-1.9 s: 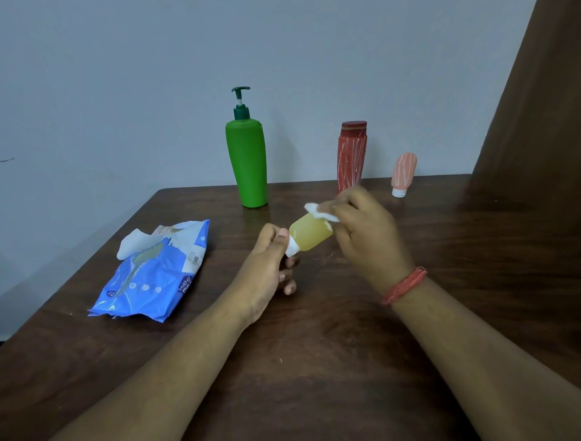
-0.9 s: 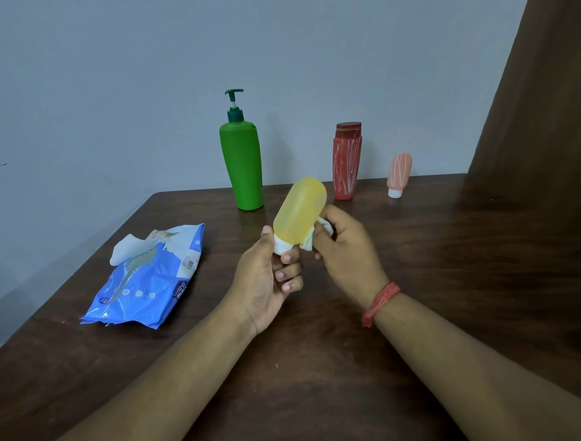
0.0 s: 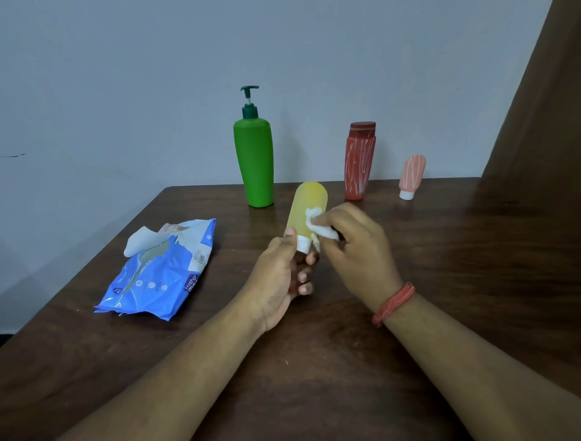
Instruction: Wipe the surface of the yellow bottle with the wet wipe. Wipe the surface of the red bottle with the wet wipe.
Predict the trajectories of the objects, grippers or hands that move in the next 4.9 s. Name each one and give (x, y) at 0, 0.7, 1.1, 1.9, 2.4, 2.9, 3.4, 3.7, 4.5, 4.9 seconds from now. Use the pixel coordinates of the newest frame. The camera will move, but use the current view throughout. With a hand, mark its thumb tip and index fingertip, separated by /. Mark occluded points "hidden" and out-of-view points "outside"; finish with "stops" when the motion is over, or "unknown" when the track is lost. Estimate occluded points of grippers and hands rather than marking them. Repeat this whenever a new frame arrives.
small yellow bottle with white cap: (306, 214) (280, 202) (284, 209) (284, 205) (305, 204) (298, 200) (282, 204) (302, 202) (312, 181) (313, 179)
white wet wipe: (318, 226) (310, 243) (315, 232) (316, 231) (325, 245) (324, 235) (357, 215) (377, 216) (372, 215) (370, 215)
left hand: (294, 225)/(306, 237) (298, 228)/(294, 230) (304, 235)/(298, 233) (298, 233)/(293, 231) (312, 237)/(308, 230) (301, 231)/(298, 232) (290, 235)/(275, 223) (303, 230)/(296, 211) (314, 201)/(296, 185) (313, 199)/(296, 185)
right hand: (325, 230)/(317, 221) (307, 240)/(306, 236) (315, 231)/(309, 227) (315, 227)/(309, 226) (316, 235)/(308, 229) (320, 229)/(315, 233) (362, 207)/(353, 206) (382, 210)/(378, 206) (375, 210)/(373, 206) (373, 210)/(372, 206)

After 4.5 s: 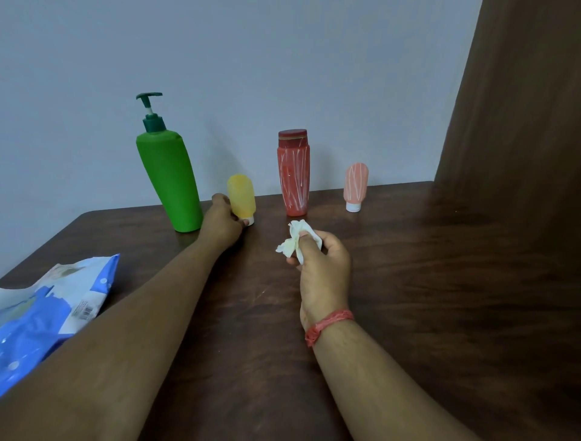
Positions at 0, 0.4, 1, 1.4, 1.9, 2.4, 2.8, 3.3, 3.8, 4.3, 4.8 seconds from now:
red bottle with dark red cap: (294, 173) (294, 173) (294, 173) (294, 173) (295, 170) (285, 189) (229, 258) (203, 269) (208, 267) (213, 266) (220, 268)
white wet wipe: (298, 240) (295, 240) (295, 242) (310, 238) (340, 232) (343, 229) (292, 240) (254, 239) (244, 232) (243, 237) (247, 215)
left hand: (249, 220)/(229, 203) (250, 217)/(231, 202) (254, 221)/(232, 206) (258, 221)/(249, 209) (311, 210)/(287, 193) (297, 232)/(280, 207) (252, 314)/(236, 263) (227, 326)/(212, 269) (229, 328)/(213, 264) (229, 330)/(214, 261) (235, 331)/(221, 264)
right hand: (303, 234)/(297, 230) (300, 234)/(296, 230) (302, 234)/(297, 230) (316, 233)/(312, 229) (346, 231)/(344, 224) (347, 229)/(346, 222) (296, 234)/(289, 234) (258, 239)/(253, 232) (250, 241)/(243, 227) (247, 248)/(244, 233) (250, 221)/(253, 208)

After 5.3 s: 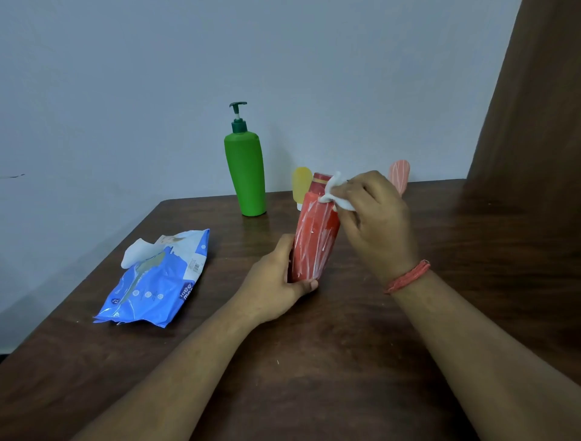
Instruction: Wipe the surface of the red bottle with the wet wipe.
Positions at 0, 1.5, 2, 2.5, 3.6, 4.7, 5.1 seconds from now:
red bottle with dark red cap: (316, 230) (319, 234) (310, 230) (309, 235) (310, 229) (291, 228) (292, 235)
white wet wipe: (335, 192) (329, 188) (350, 195) (314, 197) (327, 186) (315, 218) (315, 212)
left hand: (321, 281)/(305, 234) (321, 278)/(306, 233) (315, 279)/(299, 233) (292, 270)/(289, 236) (293, 268)/(288, 236) (309, 278)/(297, 229) (317, 281)/(302, 232)
right hand: (338, 203)/(339, 190) (343, 202)/(328, 187) (357, 200)/(348, 190) (339, 203)/(319, 192) (357, 206)/(337, 186) (321, 223)/(318, 216) (321, 217)/(318, 209)

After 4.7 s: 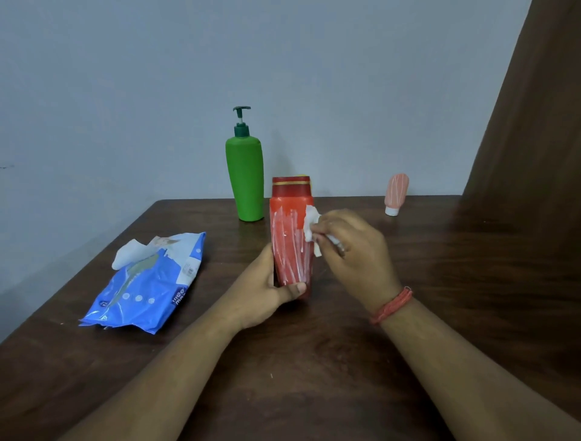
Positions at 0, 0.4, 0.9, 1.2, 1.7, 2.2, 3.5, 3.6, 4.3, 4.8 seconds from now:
red bottle with dark red cap: (291, 236) (297, 243) (279, 233) (279, 234) (272, 229) (272, 228) (295, 238) (294, 237) (314, 240) (314, 240)
white wet wipe: (314, 226) (314, 220) (300, 252) (300, 247) (299, 261) (296, 264) (305, 227) (302, 228) (327, 207) (324, 207)
left hand: (305, 288)/(294, 237) (313, 291)/(299, 240) (299, 280)/(290, 240) (300, 280)/(292, 241) (293, 268)/(288, 244) (293, 268)/(288, 246) (310, 289)/(299, 242) (311, 289)/(297, 241) (320, 294)/(303, 242) (320, 293)/(305, 241)
right hand: (320, 232)/(317, 225) (320, 227)/(318, 218) (305, 255)/(302, 250) (304, 252)/(302, 248) (303, 263)/(298, 259) (297, 268)/(295, 265) (314, 238)/(310, 232) (311, 241)/(308, 233) (331, 219)/(331, 213) (327, 220)/(328, 212)

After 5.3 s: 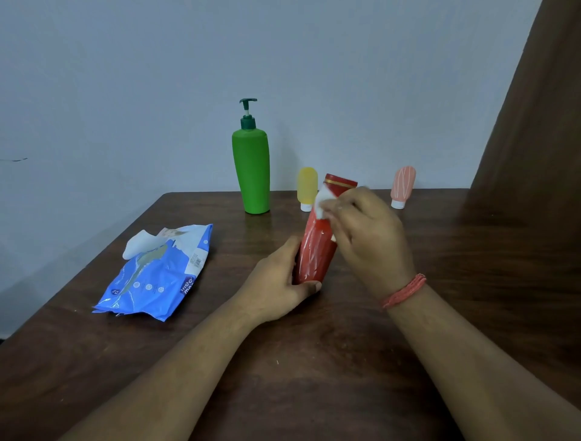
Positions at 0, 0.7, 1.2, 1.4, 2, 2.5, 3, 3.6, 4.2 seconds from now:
red bottle with dark red cap: (321, 231) (318, 226) (312, 225) (312, 226) (308, 226) (307, 227) (315, 227) stops
white wet wipe: (324, 202) (301, 228) (300, 237) (306, 230) (304, 239) (309, 238) (305, 222) (294, 252) (302, 239)
left hand: (325, 282)/(313, 236) (321, 279)/(309, 235) (317, 276)/(304, 236) (317, 277)/(303, 236) (314, 276)/(302, 240) (315, 275)/(301, 241) (319, 277)/(306, 243) (314, 278)/(306, 248) (316, 272)/(302, 244)
right hand: (332, 214)/(329, 206) (315, 243)/(311, 231) (315, 248)/(312, 242) (316, 246)/(315, 239) (314, 254)/(310, 249) (317, 250)/(311, 245) (312, 239)/(310, 231) (307, 266)/(300, 256) (314, 254)/(307, 244)

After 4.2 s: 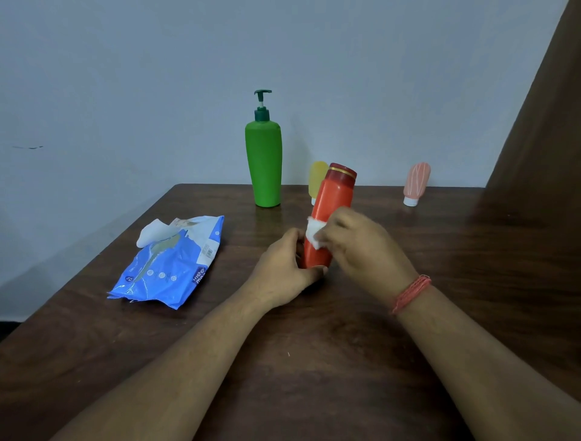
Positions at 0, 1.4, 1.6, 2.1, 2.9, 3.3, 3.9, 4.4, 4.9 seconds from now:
red bottle with dark red cap: (329, 216) (281, 202) (293, 213) (304, 207) (279, 200) (276, 207) (274, 207) (273, 210) (278, 205)
white wet wipe: (315, 233) (318, 239) (314, 240) (297, 243) (310, 242) (308, 235) (298, 229) (314, 224) (315, 235)
left hand: (328, 266)/(315, 237) (310, 244)/(295, 220) (301, 232)/(301, 226) (293, 233)/(299, 228) (287, 224)/(283, 214) (281, 218)/(286, 213) (278, 213)/(294, 217) (275, 212)/(288, 214) (283, 219)/(284, 211)
right hand: (327, 247)/(320, 238) (325, 243)/(318, 238) (323, 243)/(316, 238) (311, 251)/(304, 247) (317, 245)/(311, 243) (317, 239)/(315, 243) (305, 239)/(303, 239) (320, 230)/(318, 234) (320, 233)/(317, 232)

